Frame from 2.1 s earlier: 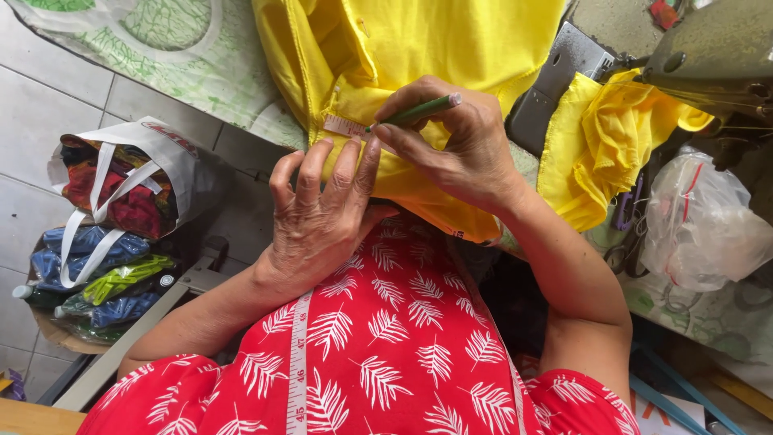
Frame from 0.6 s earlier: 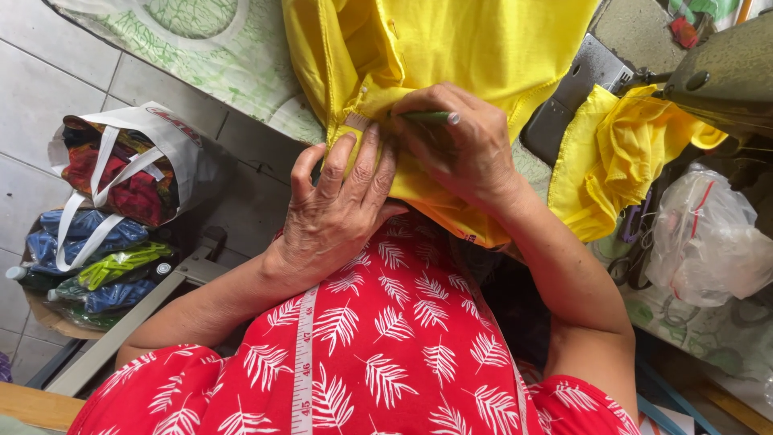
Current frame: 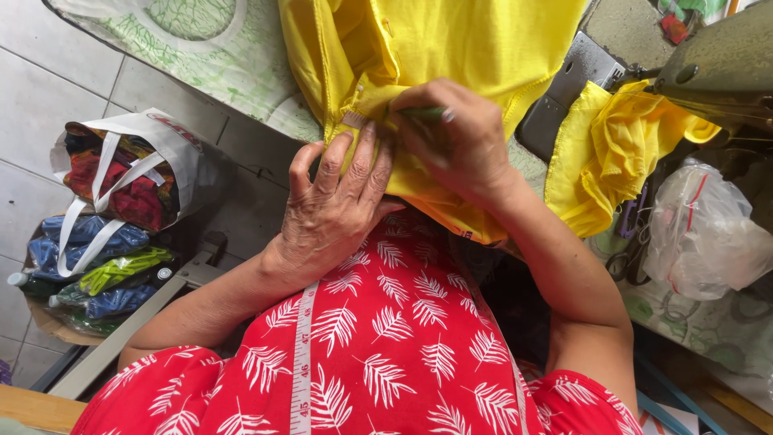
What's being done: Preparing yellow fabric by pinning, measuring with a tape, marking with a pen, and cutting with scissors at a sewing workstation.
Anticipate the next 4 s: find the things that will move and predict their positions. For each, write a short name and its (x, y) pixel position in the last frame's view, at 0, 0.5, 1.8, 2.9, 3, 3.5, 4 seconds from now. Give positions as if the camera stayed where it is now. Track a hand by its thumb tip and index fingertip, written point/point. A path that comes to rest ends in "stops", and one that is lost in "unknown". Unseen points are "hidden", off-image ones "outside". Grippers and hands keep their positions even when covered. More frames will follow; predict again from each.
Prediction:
large yellow garment: (429, 66) (428, 87) (443, 104) (463, 2) outside outside hidden
green marking pencil: (420, 115) (488, 181) (561, 159) stops
pale pink measuring tape: (355, 121) (414, 150) hidden hidden hidden hidden hidden
left hand: (410, 198)/(387, 146) (396, 192)/(375, 142) (399, 144)/(378, 117) unknown
right hand: (392, 118)/(398, 111) (484, 187)/(476, 161) (568, 189)/(564, 166) (649, 62)/outside (699, 4)/outside unknown

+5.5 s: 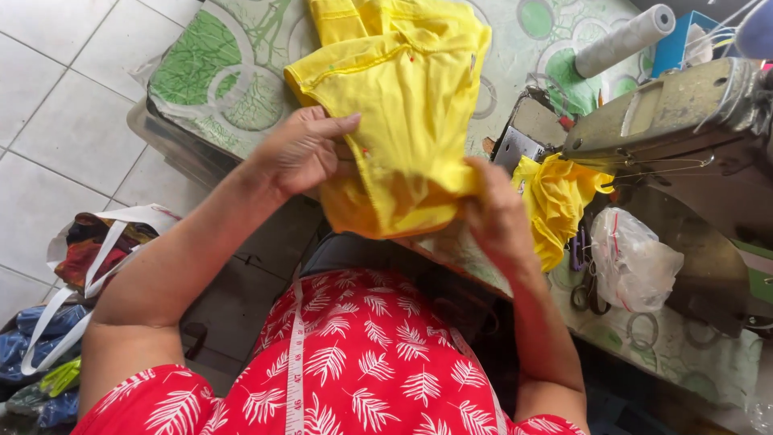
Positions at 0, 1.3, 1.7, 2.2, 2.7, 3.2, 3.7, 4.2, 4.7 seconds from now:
large yellow garment: (396, 121) (414, 132) (425, 138) (432, 136) (431, 142) (435, 151) (435, 155) (432, 151) (428, 150)
dark metal scissors: (587, 282) (587, 282) (587, 282) (587, 282) (594, 284) (568, 309) (462, 310) (454, 298) (454, 293)
left hand: (369, 117)/(371, 116) (430, 201)/(428, 194) (424, 189)/(423, 182) (429, 198)/(426, 188) (423, 194)/(426, 188) (441, 215)/(440, 204) (436, 207)/(435, 206) stops
right hand: (462, 198)/(468, 160) (440, 232)/(439, 222) (454, 246)/(459, 230) (613, 289)/(624, 275) (589, 303)/(597, 295) (548, 359)/(553, 355) (469, 350)/(461, 342) (465, 347)/(455, 341) (461, 340)/(452, 334)

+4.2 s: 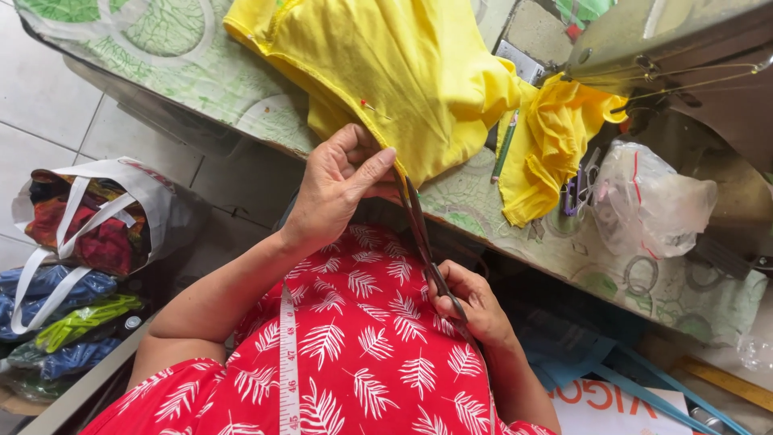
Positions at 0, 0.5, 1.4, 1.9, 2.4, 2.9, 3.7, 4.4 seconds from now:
large yellow garment: (386, 75) (381, 74) (372, 74) (364, 66) (361, 72) (360, 74) (364, 72) (357, 66)
dark metal scissors: (428, 251) (427, 246) (425, 224) (427, 218) (429, 217) (430, 218) (424, 204) (424, 202)
left hand: (392, 151)/(393, 152) (391, 149)/(389, 145) (383, 150)/(386, 153) (382, 150)/(385, 152) (378, 154)/(382, 155) (374, 153)/(379, 157) (377, 157)/(380, 158) (364, 139)/(366, 135)
right hand: (437, 304)/(430, 296) (433, 297)/(426, 290) (426, 274)/(427, 270) (431, 271)/(435, 270) (437, 270)/(439, 268) (437, 269)/(443, 269) (435, 260)/(442, 260) (431, 256)/(439, 260)

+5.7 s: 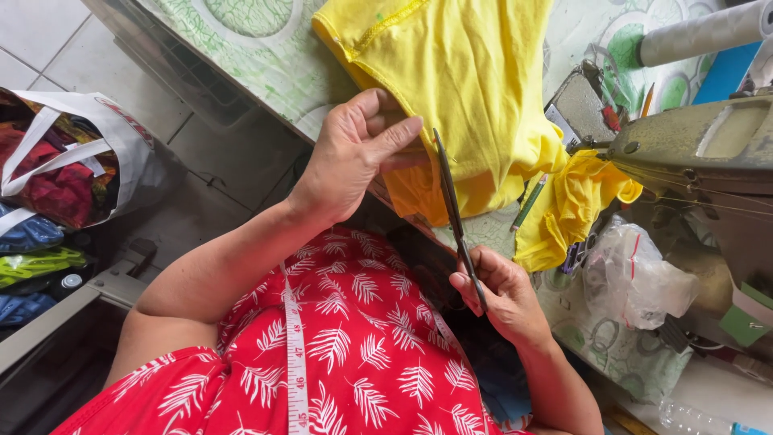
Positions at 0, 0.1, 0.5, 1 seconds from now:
dark metal scissors: (457, 225) (457, 224) (455, 221) (454, 209)
left hand: (421, 118)/(423, 109) (426, 122)/(424, 106) (424, 123)/(416, 100) (419, 121)/(411, 93)
right hand: (453, 278)/(460, 285) (453, 278)/(460, 286) (452, 273)/(458, 280) (451, 262)/(456, 268)

